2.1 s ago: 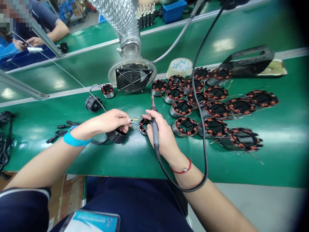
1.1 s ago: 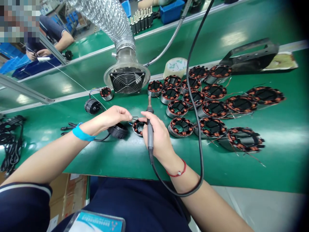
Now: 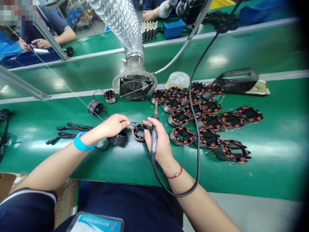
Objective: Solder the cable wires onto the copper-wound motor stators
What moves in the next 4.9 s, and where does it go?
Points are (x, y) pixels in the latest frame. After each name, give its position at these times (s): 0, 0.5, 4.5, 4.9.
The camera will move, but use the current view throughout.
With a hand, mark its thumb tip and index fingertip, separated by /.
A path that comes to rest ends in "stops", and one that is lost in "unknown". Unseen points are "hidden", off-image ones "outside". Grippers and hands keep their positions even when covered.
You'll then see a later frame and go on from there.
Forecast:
soldering iron: (154, 135) (158, 138) (159, 137) (161, 135)
copper-wound stator: (140, 133) (116, 107) hidden hidden
black motor cap with cable: (118, 139) (105, 116) hidden hidden
left hand: (130, 123)/(128, 129) (116, 105)/(112, 98) unknown
right hand: (147, 131)/(147, 119) (149, 132)/(148, 122) (152, 126)/(153, 119) (153, 127)/(153, 119)

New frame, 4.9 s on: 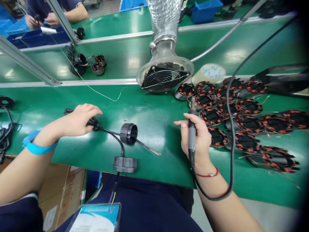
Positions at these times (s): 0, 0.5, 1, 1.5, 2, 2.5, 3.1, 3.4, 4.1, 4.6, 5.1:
soldering iron: (192, 134) (189, 136) (187, 131) (186, 131) (186, 132) (187, 131) (183, 131) (182, 129) (183, 130) (187, 131) (198, 139)
black motor cap with cable: (128, 133) (133, 130) stops
left hand: (93, 128)/(103, 117) (138, 130)/(141, 115) (141, 97)/(147, 91) (153, 107)/(154, 91) (152, 104)/(151, 92) (157, 106)/(158, 99) (158, 98)/(152, 88) (157, 96)/(153, 89) (155, 98)/(154, 96) (160, 110)/(156, 111) (161, 135)/(162, 131)
right hand: (182, 124)/(183, 115) (180, 125)/(178, 115) (179, 126)/(176, 117) (179, 125)/(175, 117) (180, 125)/(174, 117) (181, 124)/(177, 115) (182, 122)/(175, 112) (182, 121)/(176, 111) (183, 121)/(178, 111) (182, 123)/(181, 112) (177, 131)/(191, 121)

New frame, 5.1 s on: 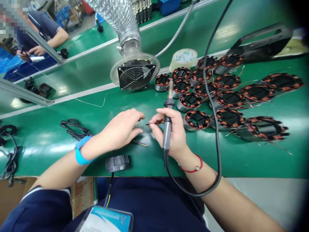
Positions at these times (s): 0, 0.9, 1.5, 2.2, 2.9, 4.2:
soldering iron: (168, 128) (164, 120) (164, 119) (164, 124) (150, 125) hidden
black motor cap with cable: (117, 130) (118, 131) (117, 132) (117, 133) (118, 132) (114, 120)
black ribbed motor cap with cable: (118, 163) (118, 163) (118, 163) (118, 163) (118, 163) (124, 143)
left hand: (141, 131)/(142, 127) (125, 129)/(128, 132) (126, 128)/(130, 131) (127, 129)/(132, 128) (128, 125)/(132, 125) (126, 149)/(131, 136)
right hand: (151, 124)/(156, 112) (139, 115)/(147, 98) (142, 120)/(142, 104) (144, 123)/(136, 108) (130, 127)/(130, 112) unknown

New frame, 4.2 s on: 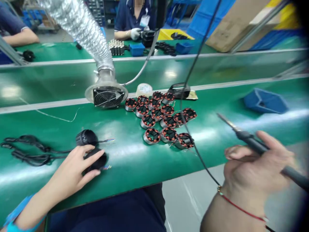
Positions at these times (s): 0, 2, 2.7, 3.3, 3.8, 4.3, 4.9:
soldering iron: (261, 147) (192, 90) stops
black ribbed motor cap with cable: (95, 161) hidden (93, 170) stops
right hand: (281, 152)/(254, 137) (243, 105)/(244, 106) unknown

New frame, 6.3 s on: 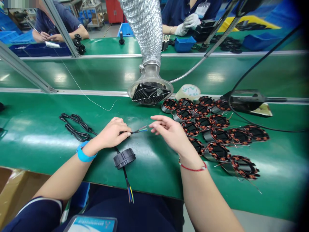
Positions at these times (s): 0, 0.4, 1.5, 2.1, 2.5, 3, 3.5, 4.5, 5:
soldering iron: (268, 99) (268, 99) outside (164, 148) (159, 139) (158, 143) stops
copper-wound stator: (196, 147) (196, 147) (196, 147) (150, 135) (148, 135) (144, 137) (143, 136) (146, 135) (146, 135)
black motor cap with cable: (121, 134) (116, 148) stops
thin silver solder wire: (87, 97) (86, 97) (103, 95) (96, 98) (94, 98) (98, 93) stops
left hand: (131, 134)/(131, 137) (116, 104)/(114, 103) (137, 128)/(128, 129) (136, 129)/(131, 132) (138, 124)/(139, 124) (132, 135)/(130, 139) (135, 130)/(137, 131) (137, 137)/(135, 138) (136, 145)/(134, 147)
right hand: (152, 125)/(150, 119) (258, 111)/(273, 106) outside (160, 144)/(154, 136) (145, 139)/(150, 125) (144, 143)/(147, 126) (142, 142)/(145, 127) (143, 141)/(147, 126) (143, 140)/(148, 126)

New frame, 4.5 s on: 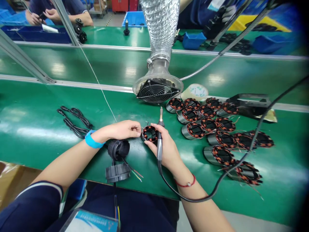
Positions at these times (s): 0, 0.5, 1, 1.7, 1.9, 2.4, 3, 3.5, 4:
soldering iron: (160, 142) (159, 141) (159, 141) (180, 147) (174, 148) (170, 146) (170, 148) (187, 151) (190, 161)
copper-wound stator: (149, 134) (149, 134) (149, 135) (155, 133) (153, 133) (156, 131) stops
black motor cap with cable: (118, 149) (118, 149) (118, 149) (123, 145) (125, 141) (124, 142) (124, 145) (125, 138) (125, 138)
thin silver solder wire: (100, 88) (99, 89) (97, 91) (104, 88) (106, 86) (101, 87) (110, 86) (106, 89) (111, 91)
left hand: (140, 135)/(138, 137) (139, 144)/(136, 146) (147, 130)/(142, 134) (132, 142)/(134, 144) (136, 137)/(136, 140) (140, 128)/(141, 132) (148, 138)/(140, 146) (143, 125)/(141, 130) (143, 125)/(141, 130)
right hand: (146, 140)/(151, 125) (146, 139)/(152, 124) (147, 142)/(150, 125) (164, 137)/(166, 125) (156, 137)/(163, 123) (150, 135)/(160, 121) (151, 138)/(163, 124) (169, 134)/(173, 122) (169, 144)/(171, 138)

